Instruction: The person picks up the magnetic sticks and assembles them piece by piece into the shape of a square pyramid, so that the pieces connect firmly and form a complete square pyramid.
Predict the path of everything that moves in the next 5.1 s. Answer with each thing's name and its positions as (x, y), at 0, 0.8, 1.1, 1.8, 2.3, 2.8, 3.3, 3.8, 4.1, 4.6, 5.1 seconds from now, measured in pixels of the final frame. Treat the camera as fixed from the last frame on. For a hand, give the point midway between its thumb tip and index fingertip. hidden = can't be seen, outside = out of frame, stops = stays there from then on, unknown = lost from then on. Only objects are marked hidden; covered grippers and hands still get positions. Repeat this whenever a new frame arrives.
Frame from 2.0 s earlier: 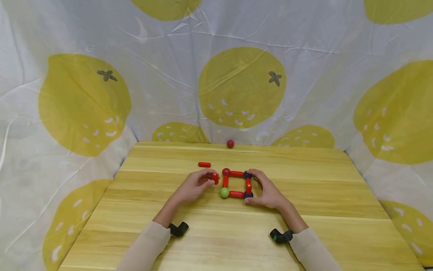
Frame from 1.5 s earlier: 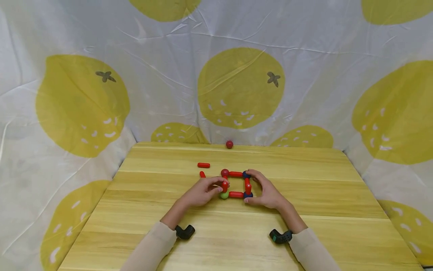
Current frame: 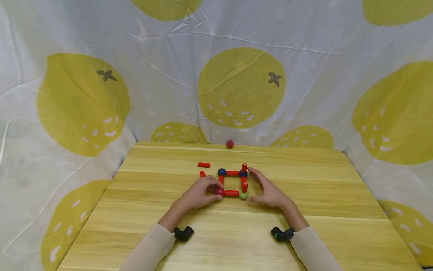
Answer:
red magnetic stick: (245, 187) (245, 187) (245, 187) (245, 187) (245, 187) (248, 182) (247, 176) (244, 169) (244, 168) stops
red magnetic stick: (202, 175) (202, 175) (203, 177) (214, 179) (221, 185) (226, 188) (235, 193) (242, 188) (243, 188) (244, 184) (244, 184)
red magnetic stick: (244, 168) (245, 168) (245, 168) (245, 168) (245, 168) (240, 164) (228, 164) (223, 165) stops
left hand: (218, 196) (200, 171) (200, 174) (210, 178) (217, 184) (213, 181) (213, 189) (217, 193) (216, 189) (202, 166) (204, 166)

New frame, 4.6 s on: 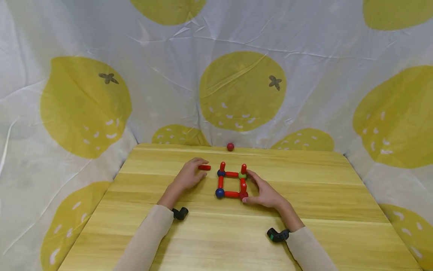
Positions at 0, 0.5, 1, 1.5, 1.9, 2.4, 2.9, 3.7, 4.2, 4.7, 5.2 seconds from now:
red magnetic stick: (204, 167) (206, 167) (221, 182) (221, 186) (221, 186) (222, 186) (227, 184) (230, 187) stops
red magnetic stick: (223, 166) (223, 166) (223, 166) (223, 166) (223, 166) (223, 166) (223, 166) (223, 166) (222, 167) (226, 173) (228, 175)
left hand: (203, 168) (204, 168) (216, 181) (218, 185) (214, 185) (218, 187) (221, 186) (218, 176) (218, 168) (223, 174) (225, 176)
right hand: (240, 185) (240, 183) (241, 183) (242, 184) (244, 190) (240, 190) (237, 186) (241, 177) (241, 171) (239, 174) (237, 175)

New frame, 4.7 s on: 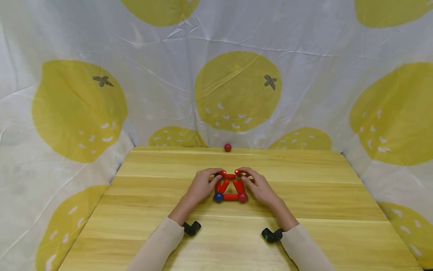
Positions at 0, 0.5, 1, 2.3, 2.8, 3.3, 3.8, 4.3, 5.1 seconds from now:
dark red magnetic ball: (227, 148) (227, 148) (227, 148) (227, 150) (222, 156) (227, 163) (232, 174) (231, 178) (232, 180)
left hand: (219, 174) (221, 176) (220, 176) (226, 152) (221, 156) (224, 164) (229, 175) (229, 180) (230, 184)

